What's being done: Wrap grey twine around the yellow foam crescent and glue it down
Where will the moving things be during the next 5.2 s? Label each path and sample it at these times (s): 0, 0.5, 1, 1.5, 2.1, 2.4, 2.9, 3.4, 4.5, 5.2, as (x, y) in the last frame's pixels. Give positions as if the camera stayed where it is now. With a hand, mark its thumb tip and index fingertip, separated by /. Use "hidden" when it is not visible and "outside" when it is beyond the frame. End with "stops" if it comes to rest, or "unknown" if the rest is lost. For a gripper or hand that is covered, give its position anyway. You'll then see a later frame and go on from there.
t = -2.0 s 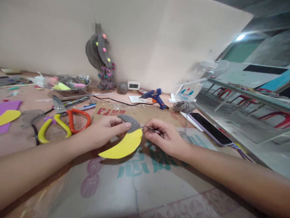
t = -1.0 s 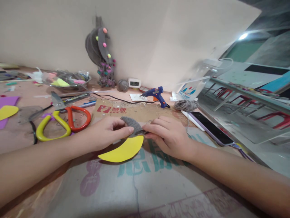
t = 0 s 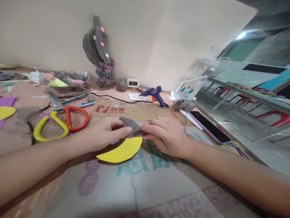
yellow foam crescent partly wrapped in grey twine: (134, 139) (134, 139) (134, 138) (134, 136) (137, 134) (137, 134) (137, 133) (135, 135) (134, 137) (135, 138)
small metal thread snips: (145, 133) (145, 134) (145, 133) (153, 129) (153, 128) (153, 129) (153, 127) (153, 125) (142, 133) (142, 134)
left hand: (133, 130)/(127, 138) (134, 130)/(128, 139) (134, 129)/(128, 139) (133, 126)/(122, 136) (130, 131)/(127, 139) (133, 131)/(123, 141) (131, 130)/(121, 139) (132, 124)/(128, 134) (132, 126)/(129, 134) (132, 125)/(124, 135)
right hand: (145, 135)/(142, 129) (144, 137)/(143, 131) (145, 135)/(143, 130) (141, 133)/(141, 135) (142, 129)/(142, 134) (141, 130)/(142, 135) (142, 129)/(144, 135) (147, 130)/(148, 123) (143, 137)/(143, 133) (143, 138)/(143, 133)

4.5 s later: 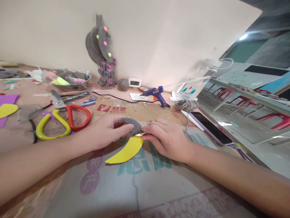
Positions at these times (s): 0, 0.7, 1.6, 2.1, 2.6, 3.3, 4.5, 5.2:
yellow foam crescent partly wrapped in grey twine: (136, 137) (137, 137) (136, 137) (136, 137) (137, 138) (138, 132) stops
small metal thread snips: (144, 133) (144, 134) (141, 134) (141, 134) (142, 134) (157, 125) (155, 127) (155, 127)
left hand: (133, 125)/(131, 134) (134, 125)/(126, 134) (134, 126)/(129, 135) (133, 125)/(128, 134) (133, 125)/(127, 134) (135, 122)/(129, 133) (134, 130)/(128, 139) (130, 131)/(126, 140)
right hand: (145, 136)/(145, 133) (145, 138)/(145, 133) (146, 138)/(144, 132) (148, 137)/(145, 133) (144, 139)/(144, 133) (146, 134)/(152, 125) (143, 128)/(147, 136) (143, 128)/(148, 136)

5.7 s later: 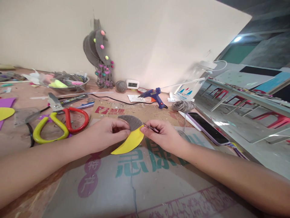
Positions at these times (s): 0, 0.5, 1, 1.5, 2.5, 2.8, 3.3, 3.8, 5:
yellow foam crescent partly wrapped in grey twine: (136, 132) (136, 132) (137, 132) (133, 135) (132, 137) (132, 137) (132, 140) (130, 138) (129, 139)
small metal thread snips: (152, 128) (152, 128) (152, 128) (149, 135) (148, 130) (150, 127) (149, 132) (148, 128) (143, 132)
left hand: (131, 131)/(126, 141) (127, 132)/(123, 140) (134, 131)/(127, 138) (134, 130)/(122, 138) (133, 129)/(121, 137) (133, 126)/(122, 136) (133, 132)/(129, 140) (132, 130)/(126, 138) (132, 131)/(124, 140)
right hand: (141, 129)/(146, 137) (141, 129)/(146, 137) (141, 129)/(146, 137) (138, 138)/(145, 142) (137, 133)/(139, 137) (140, 132)/(139, 137) (138, 136)/(138, 140) (148, 133)/(143, 124) (147, 136)/(143, 129)

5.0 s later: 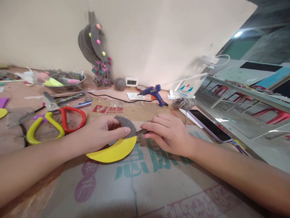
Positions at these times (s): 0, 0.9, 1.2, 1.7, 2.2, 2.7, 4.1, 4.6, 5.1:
small metal thread snips: (143, 131) (144, 133) (143, 133) (143, 133) (147, 130) (143, 132) (148, 137) (146, 129) (144, 129)
left hand: (132, 130)/(123, 140) (132, 130)/(128, 139) (132, 131)/(124, 140) (132, 131)/(127, 139) (132, 129)/(127, 138) (132, 130)/(128, 138) (132, 131)/(125, 137) (130, 128)/(128, 134) (132, 128)/(126, 136)
right hand: (147, 135)/(142, 128) (147, 137)/(142, 128) (146, 138)/(141, 129) (147, 137)/(142, 129) (148, 134)/(143, 126) (145, 137)/(141, 129) (136, 140)/(137, 143) (148, 133)/(143, 125) (147, 133)/(143, 126)

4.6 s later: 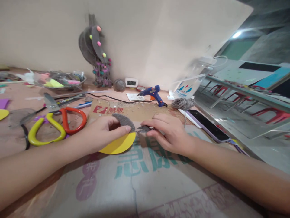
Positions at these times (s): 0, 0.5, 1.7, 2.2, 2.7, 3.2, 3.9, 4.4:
small metal thread snips: (146, 129) (143, 129) (143, 132) (142, 132) (142, 133) (152, 134) (149, 128) (148, 128)
left hand: (130, 128)/(128, 134) (132, 128)/(126, 136) (133, 131)/(128, 140) (132, 130)/(126, 139) (133, 130)/(127, 138) (131, 124)/(122, 135) (133, 129)/(121, 139) (132, 129)/(119, 140)
right hand: (148, 133)/(142, 125) (146, 133)/(142, 126) (145, 135)/(141, 130) (145, 138)/(140, 128) (144, 137)/(140, 130) (141, 138)/(145, 137) (138, 132)/(141, 140) (138, 132)/(143, 140)

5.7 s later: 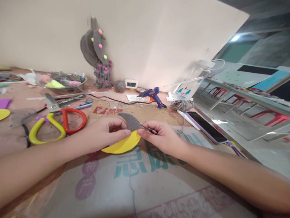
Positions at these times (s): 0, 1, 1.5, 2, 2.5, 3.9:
yellow foam crescent partly wrapped in grey twine: (133, 133) (133, 134) (131, 135) (131, 137) stops
small metal thread snips: (149, 129) (149, 129) (149, 127) (142, 132) (140, 134) (139, 134)
left hand: (132, 133)/(122, 138) (130, 128)/(121, 137) (129, 126)/(122, 136) (129, 126)/(122, 136) (131, 127)/(122, 137) (131, 128)/(121, 138)
right hand: (138, 131)/(144, 139) (138, 132)/(145, 140) (145, 134)/(143, 124) (142, 136)/(140, 130) (142, 137)/(140, 132) (140, 138)/(141, 134)

